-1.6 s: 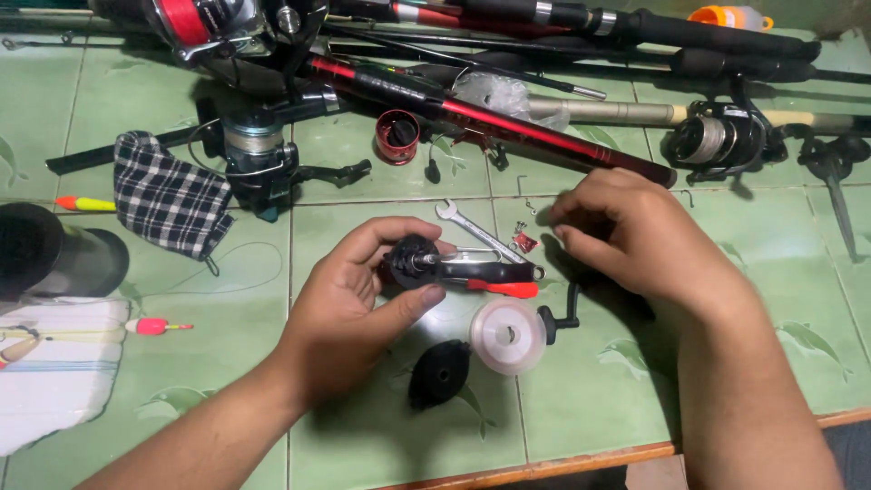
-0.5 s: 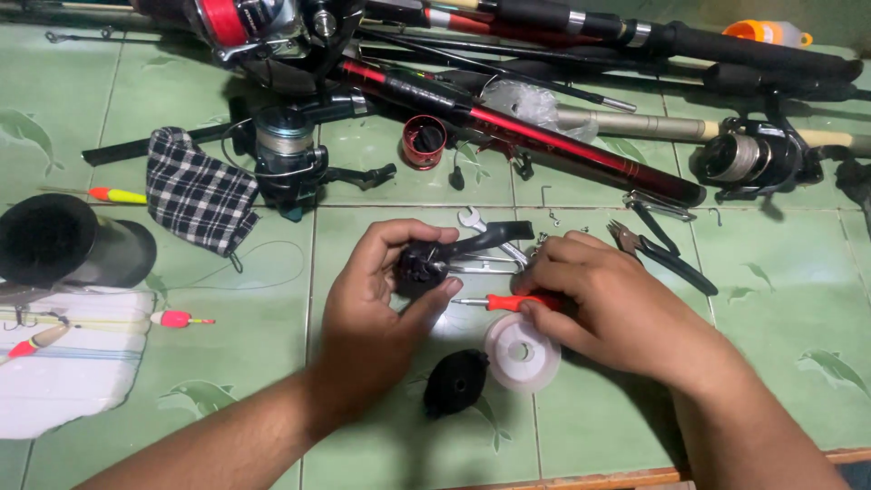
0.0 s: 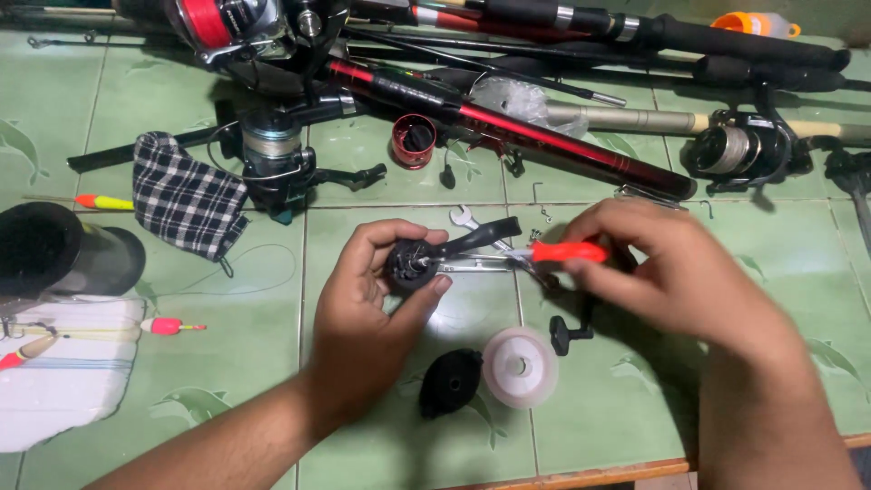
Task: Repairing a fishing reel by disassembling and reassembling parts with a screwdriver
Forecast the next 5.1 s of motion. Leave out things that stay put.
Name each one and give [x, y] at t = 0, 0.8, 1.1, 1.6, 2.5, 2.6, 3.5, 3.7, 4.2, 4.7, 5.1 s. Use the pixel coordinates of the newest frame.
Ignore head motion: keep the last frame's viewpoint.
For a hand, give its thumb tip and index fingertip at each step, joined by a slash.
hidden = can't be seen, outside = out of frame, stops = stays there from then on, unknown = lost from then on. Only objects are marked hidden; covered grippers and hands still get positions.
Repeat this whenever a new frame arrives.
black fishing reel body: [414, 263] [419, 264] [421, 264] [423, 266] [423, 268] [423, 268] [411, 296] stops
orange-handled screwdriver: [547, 252] [611, 194] [596, 200] [594, 203] [600, 200] [604, 200] [524, 259] [515, 263] [518, 263] [519, 279] [519, 279]
small silver screw: hidden [549, 222] [540, 230] [538, 232] [541, 231] [539, 232] [459, 286] [450, 290] [452, 288] stops
left hand: [443, 289]/[426, 235] [445, 289]/[426, 237] [448, 291]/[429, 239] [447, 292]/[431, 240] [448, 295]/[432, 241] [450, 293]/[433, 242] [456, 317]/[457, 272] [454, 309]/[453, 289] [451, 308]/[446, 300] stops
right hand: [577, 275]/[565, 251] [637, 178]/[625, 181] [611, 189]/[603, 195] [611, 192]/[603, 198] [616, 188]/[610, 194] [623, 186]/[612, 191] [558, 243]/[541, 245] [549, 248]/[531, 248] [553, 254]/[539, 247] [543, 286]/[541, 269] [547, 290]/[543, 273]

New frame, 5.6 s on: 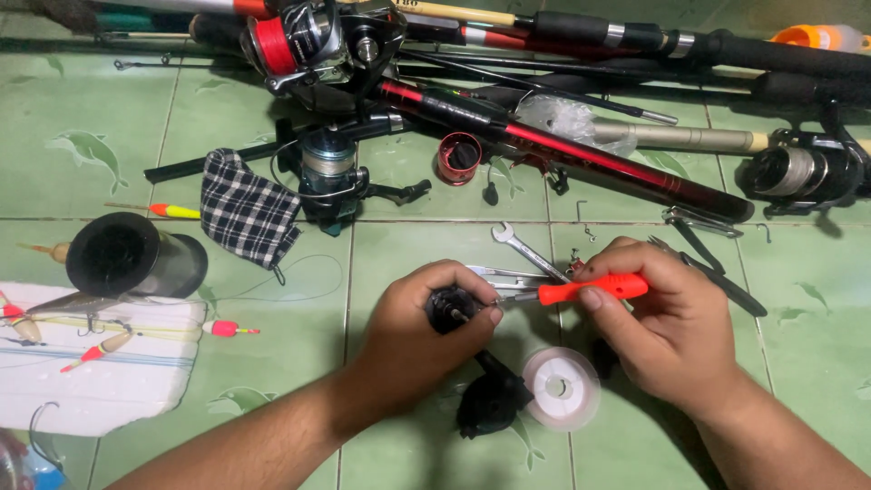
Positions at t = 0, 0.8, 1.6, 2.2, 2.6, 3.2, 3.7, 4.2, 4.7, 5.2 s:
black fishing reel body: [450, 310] [464, 317] [466, 330] [467, 330] [466, 329] [470, 337] stops
orange-handled screwdriver: [562, 293] [579, 302] [581, 325] [578, 330] [575, 325] [581, 334] [580, 330] [579, 334] [574, 342] [574, 349]
left hand: [491, 325]/[491, 312] [502, 339]/[501, 310] [502, 348]/[501, 309] [500, 348]/[501, 310] [498, 347]/[499, 310] [505, 358]/[503, 321] [496, 357]/[501, 320] [487, 358]/[496, 316] stops
right hand: [587, 300]/[587, 280] [616, 311]/[618, 291] [606, 338]/[614, 323] [599, 345]/[609, 327] [584, 352]/[590, 312] [603, 366]/[615, 329] [587, 350]/[612, 334] [591, 349]/[592, 332] [582, 372]/[596, 344] [583, 380]/[589, 357]

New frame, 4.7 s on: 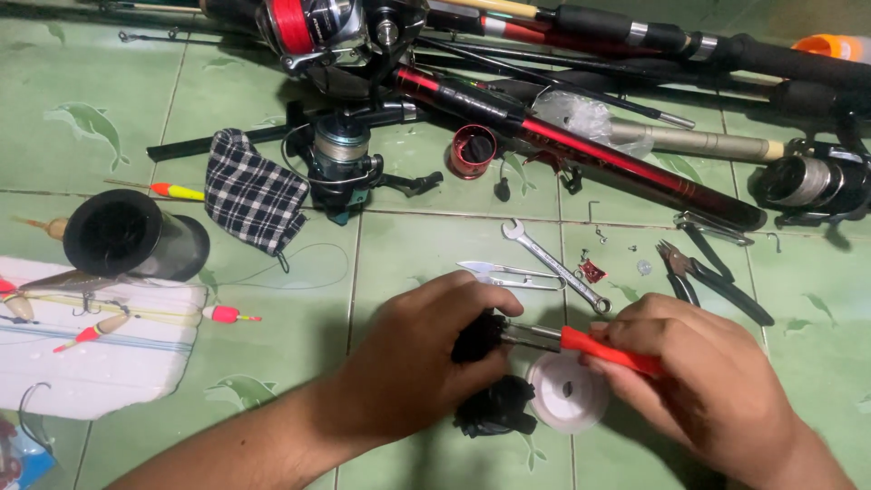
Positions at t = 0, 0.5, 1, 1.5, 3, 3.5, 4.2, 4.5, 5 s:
black fishing reel body: [478, 338] [480, 339] [478, 335] [472, 315] [479, 317] stops
orange-handled screwdriver: [589, 346] [589, 353] [589, 344] [571, 318] [570, 314] [572, 312] [573, 319] [575, 324] [574, 330]
left hand: [503, 356]/[510, 315] [500, 358]/[512, 315] [495, 353]/[509, 311] [494, 335]/[502, 301] [497, 346]/[510, 325] stops
right hand: [596, 376]/[612, 348] [597, 385]/[605, 362] [598, 375]/[608, 342] [576, 357]/[593, 312] [582, 339]/[601, 318] [583, 352]/[596, 292] [573, 344]/[587, 326] [584, 349]/[605, 331] [582, 358]/[586, 331]

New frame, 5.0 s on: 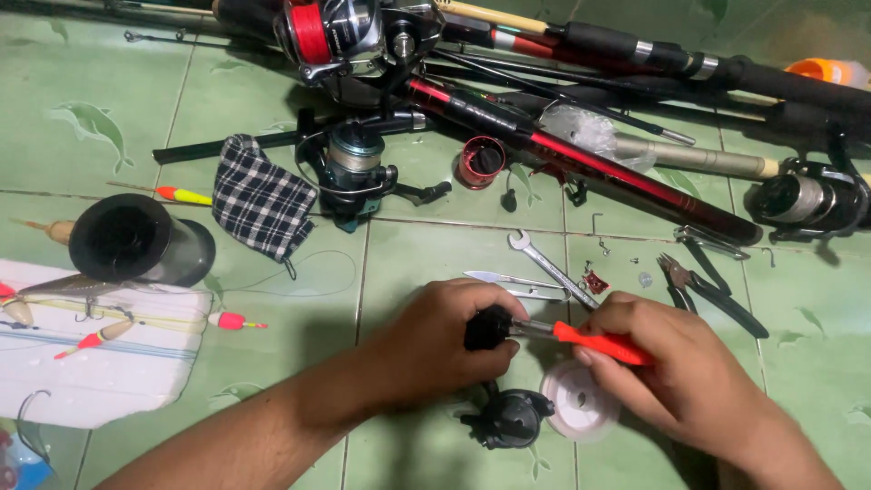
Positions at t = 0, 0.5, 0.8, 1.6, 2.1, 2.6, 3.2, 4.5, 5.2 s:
black fishing reel body: [487, 328] [490, 331] [493, 331] [492, 333] [487, 333] [489, 331] [486, 293] [471, 313] [475, 325]
orange-handled screwdriver: [577, 338] [579, 330] [581, 330] [578, 336] [576, 341] [578, 331] [668, 242] [610, 298] [592, 313]
small silver screw: hidden hidden hidden hidden hidden [611, 245] [608, 246] [547, 311] [530, 326]
left hand: [505, 355]/[516, 325] [506, 358]/[517, 333] [508, 355]/[519, 333] [507, 361]/[519, 336] [500, 357]/[514, 329] [500, 351]/[517, 318] [491, 320]/[516, 263] [517, 343]/[524, 308] [522, 349]/[534, 331]
right hand: [584, 365]/[589, 339] [597, 373]/[601, 308] [582, 347]/[598, 330] [585, 343]/[593, 344] [577, 360]/[570, 340] [588, 346]/[569, 354] [685, 254]/[678, 243] [632, 308]/[623, 294] [615, 326]/[603, 312]

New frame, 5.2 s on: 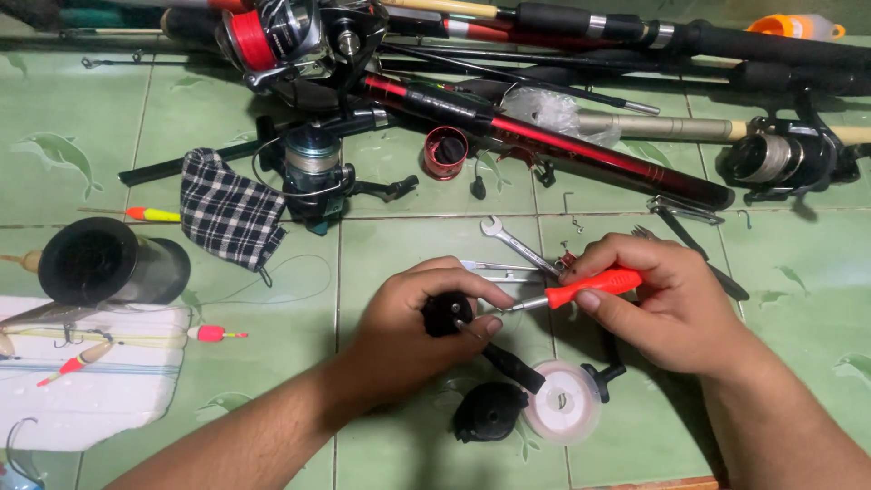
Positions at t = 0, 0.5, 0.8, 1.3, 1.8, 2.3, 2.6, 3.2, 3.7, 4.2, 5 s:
orange-handled screwdriver: [566, 293] [565, 294] [563, 293] [565, 299] [563, 312] [560, 313] [558, 310] [573, 294] [554, 309] [553, 313] [549, 305]
left hand: [494, 334]/[505, 314] [491, 327]/[494, 315] [489, 327]/[493, 315] [486, 325]/[488, 318] [485, 326]/[488, 319] [484, 331]/[489, 322] [485, 328]/[489, 319] [501, 352]/[500, 278] [490, 338]/[493, 304] [494, 338]/[499, 301] [491, 335]/[496, 297]
right hand: [589, 303]/[577, 291] [589, 304]/[577, 291] [583, 306]/[575, 293] [581, 316]/[575, 304] [575, 333]/[571, 317] [576, 338]/[568, 314] [574, 332]/[566, 314] [592, 312]/[585, 288] [564, 329]/[559, 306] [556, 336]/[559, 312] [578, 321]/[574, 313]

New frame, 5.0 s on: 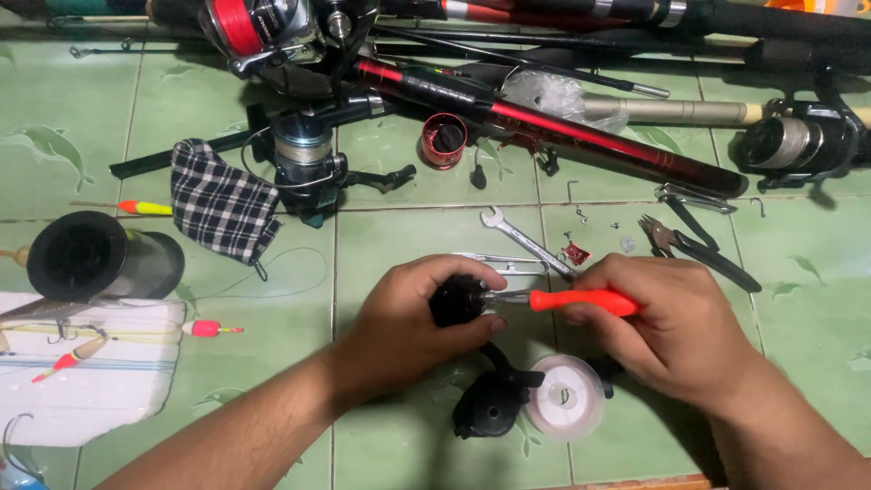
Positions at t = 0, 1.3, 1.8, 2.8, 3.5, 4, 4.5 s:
right hand: [583, 315]/[578, 307] [565, 304]/[575, 310] [559, 338]/[547, 305] [557, 320]/[562, 308] [557, 316]/[557, 319] [556, 315]/[560, 324] [560, 324]/[544, 290]

